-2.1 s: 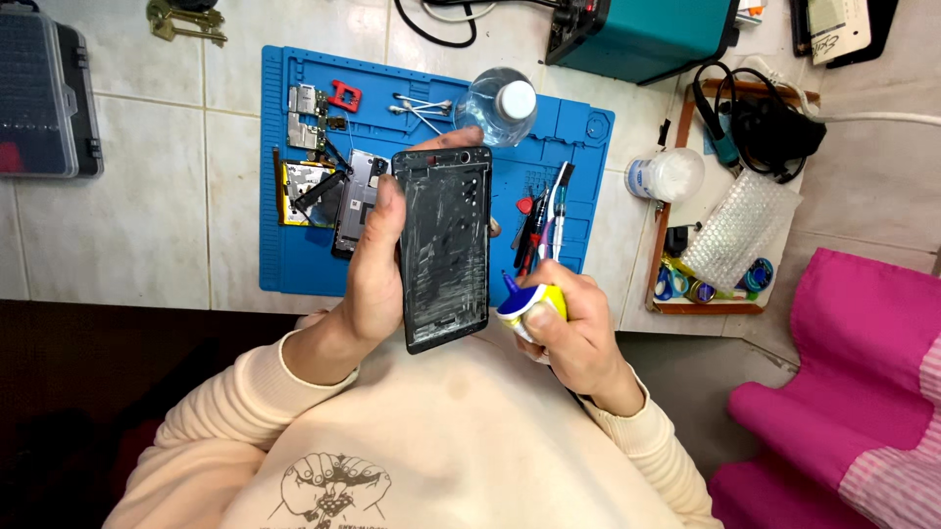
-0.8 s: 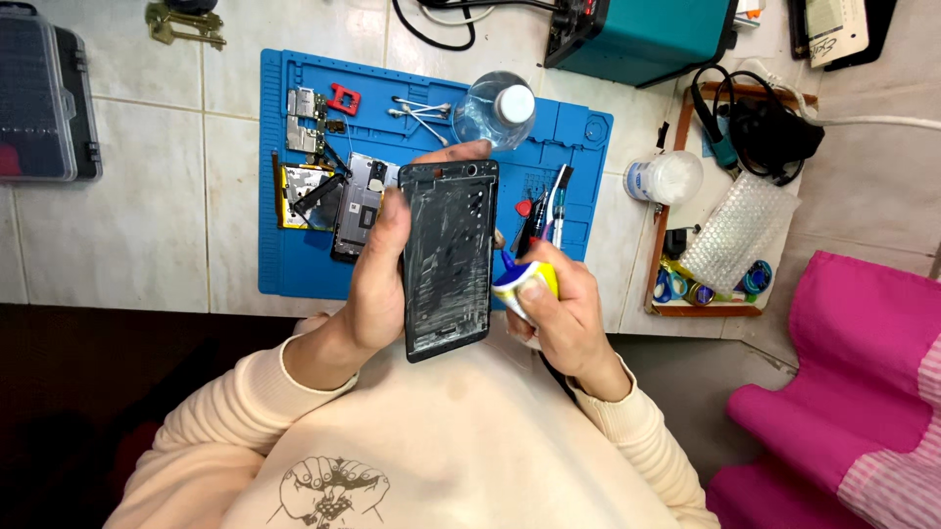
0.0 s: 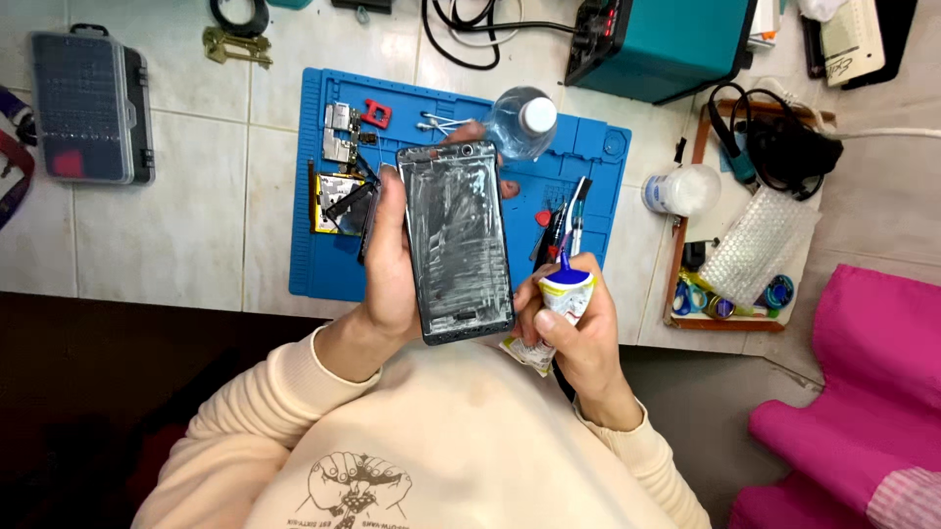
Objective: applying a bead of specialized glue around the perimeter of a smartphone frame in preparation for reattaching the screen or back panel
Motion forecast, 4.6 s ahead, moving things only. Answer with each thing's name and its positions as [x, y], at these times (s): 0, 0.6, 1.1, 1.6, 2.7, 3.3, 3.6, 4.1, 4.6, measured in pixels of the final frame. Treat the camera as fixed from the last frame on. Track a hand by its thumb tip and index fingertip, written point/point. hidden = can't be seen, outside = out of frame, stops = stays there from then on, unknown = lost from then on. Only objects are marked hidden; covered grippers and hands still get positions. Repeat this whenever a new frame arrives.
black smartphone frame: [456, 241] [457, 227] [434, 202] [436, 209] [506, 236] [498, 255] [484, 246] [491, 272] [494, 282]
yellow and white glue tube with blue nozzle: [554, 313] [554, 313] [548, 301] [532, 293] [622, 232] [609, 222] [601, 256] [592, 263] [590, 264]
left hand: [383, 166]/[477, 132] [370, 172]/[457, 118] [395, 245]/[371, 111] [451, 300]/[343, 120] [410, 169]/[503, 185] [467, 193]/[549, 232] [435, 189]/[529, 215] [440, 231]/[526, 249] [453, 242]/[522, 240]
right hand: [539, 314]/[553, 287] [527, 319]/[550, 285] [519, 290]/[547, 266] [504, 282]/[525, 257] [594, 207]/[603, 183] [596, 186]/[588, 174] [656, 226]/[574, 216] [615, 254]/[551, 253] [608, 252]/[559, 258]

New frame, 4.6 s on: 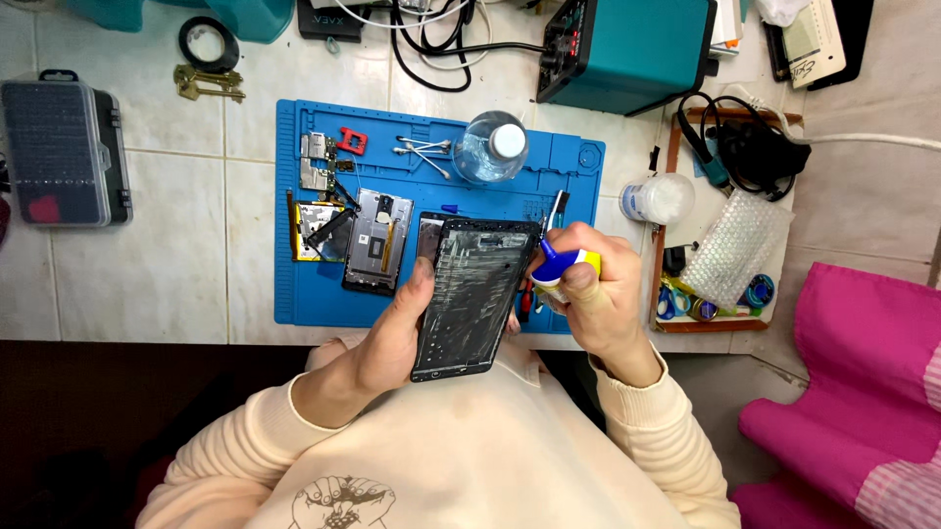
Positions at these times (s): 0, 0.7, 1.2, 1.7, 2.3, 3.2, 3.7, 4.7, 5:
right hand: [578, 267]/[534, 272] [569, 254]/[547, 278] [569, 250]/[547, 277] [569, 248]/[547, 277] [569, 241]/[548, 272] [566, 248]/[546, 277] stops

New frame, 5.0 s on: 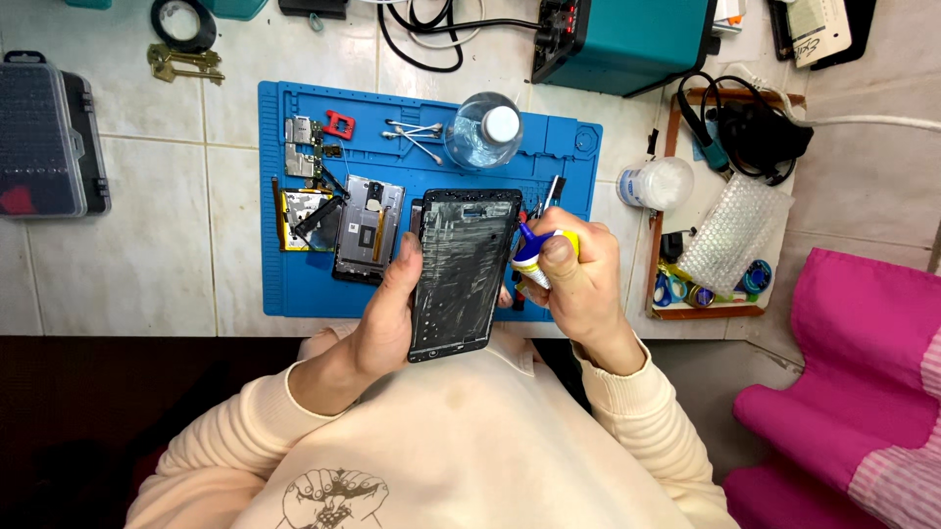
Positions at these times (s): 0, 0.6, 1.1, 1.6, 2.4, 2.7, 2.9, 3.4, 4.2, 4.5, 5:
black smartphone frame: [463, 273] [460, 272] [454, 264] [447, 259] [446, 254] [450, 255] [449, 255] [446, 252] stops
yellow and white glue tube with blue nozzle: [544, 257] [539, 261] [531, 260] [521, 252] [521, 252] [522, 253] [521, 253] [536, 262] [523, 258] stops
left hand: [412, 249]/[486, 239] [410, 247]/[483, 234] [415, 220]/[481, 216] [397, 211]/[476, 227] [403, 202]/[469, 196] [409, 205]/[471, 199] [407, 209]/[471, 205] [402, 208]/[471, 211] [400, 197]/[472, 208] [400, 199]/[474, 209] [401, 195]/[473, 201]
right hand: [554, 235]/[529, 268] [545, 240]/[524, 270] [532, 242]/[516, 271] [525, 234]/[510, 267] [521, 234]/[512, 269] [520, 232]/[510, 268] [517, 231]/[511, 268] [538, 242]/[520, 273] [526, 240]/[504, 255] [521, 238]/[500, 252] [519, 236]/[502, 257]

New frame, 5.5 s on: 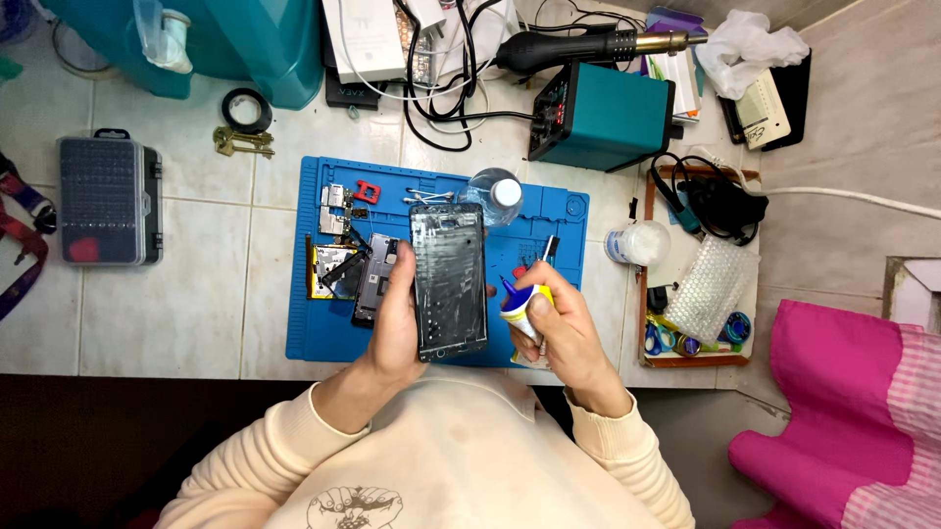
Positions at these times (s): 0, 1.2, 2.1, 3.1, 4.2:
black smartphone frame: [448, 281] [448, 281] [448, 282] [435, 263] [425, 256]
yellow and white glue tube with blue nozzle: [526, 313] [506, 303] [504, 299] [515, 342] [506, 339]
left hand: [408, 243]/[470, 248] [407, 236]/[466, 239] [406, 238]/[465, 235] [384, 223]/[440, 215] [375, 233]/[427, 206]
right hand: [534, 294]/[510, 304] [510, 285]/[493, 301] [508, 277]/[493, 298] [522, 326]/[502, 336] [507, 323]/[492, 335]

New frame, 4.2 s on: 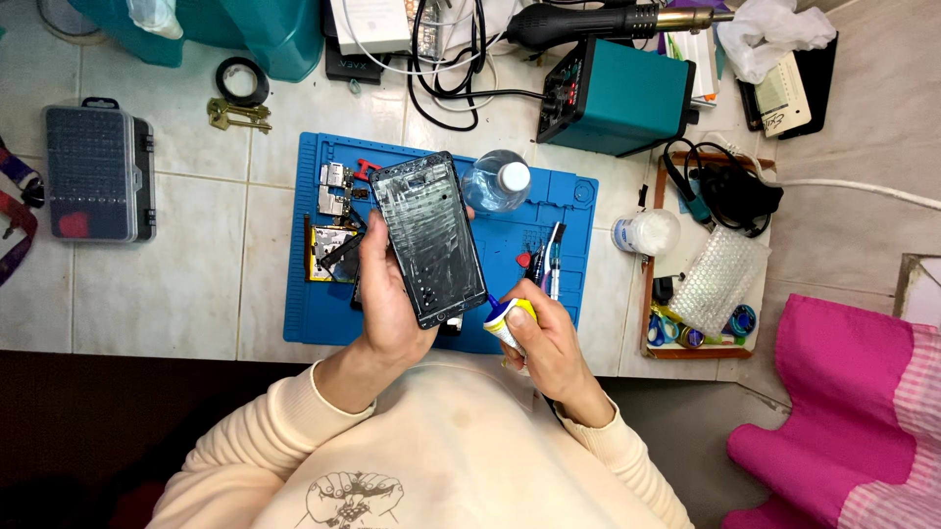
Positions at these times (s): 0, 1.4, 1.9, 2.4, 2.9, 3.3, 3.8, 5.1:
black smartphone frame: [429, 240] [436, 246] [443, 251] [452, 258] [456, 262] [456, 265] [429, 246] [432, 250]
yellow and white glue tube with blue nozzle: [510, 326] [499, 304] [503, 301] [505, 295] [508, 287] [526, 288] [578, 321] [513, 329]
left hand: [378, 215]/[433, 188] [392, 223]/[437, 203] [407, 231]/[455, 218] [414, 243]/[454, 217] [420, 251]/[452, 219] [415, 241]/[463, 221] [374, 210]/[441, 197] [382, 225]/[442, 207]
right hand: [511, 310]/[496, 322] [504, 286]/[492, 303] [508, 280]/[495, 297] [511, 273]/[497, 291] [514, 262]/[498, 281] [546, 262]/[523, 270] [621, 300]/[570, 295] [512, 319]/[499, 328]

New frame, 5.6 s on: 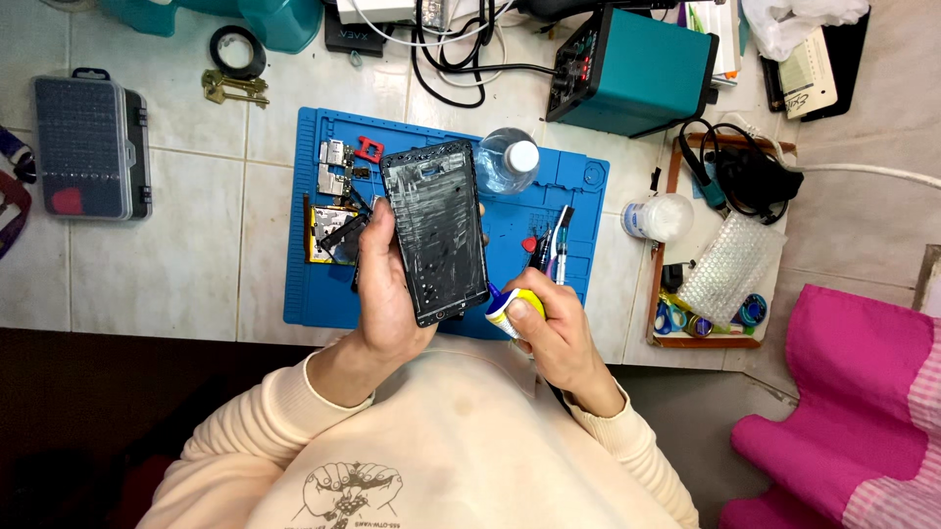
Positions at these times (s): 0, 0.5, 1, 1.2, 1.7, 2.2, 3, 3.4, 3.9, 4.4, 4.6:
yellow and white glue tube with blue nozzle: [515, 313] [513, 306] [518, 301] [519, 306] [517, 302] [515, 301] [514, 291] stops
left hand: [385, 204]/[447, 189] [395, 217]/[453, 196] [400, 218]/[456, 197] [393, 213]/[447, 190] [398, 216]/[452, 195] [398, 217]/[450, 196] [400, 205]/[461, 202] [397, 203]/[460, 197] [406, 200]/[466, 196] stops
right hand: [514, 302]/[501, 311] [515, 292]/[501, 304] [521, 286]/[509, 302] [522, 292]/[510, 306] [519, 285]/[508, 304] [518, 286]/[505, 304] [523, 271]/[510, 294] [529, 275]/[511, 294] [527, 274]/[514, 294] stops

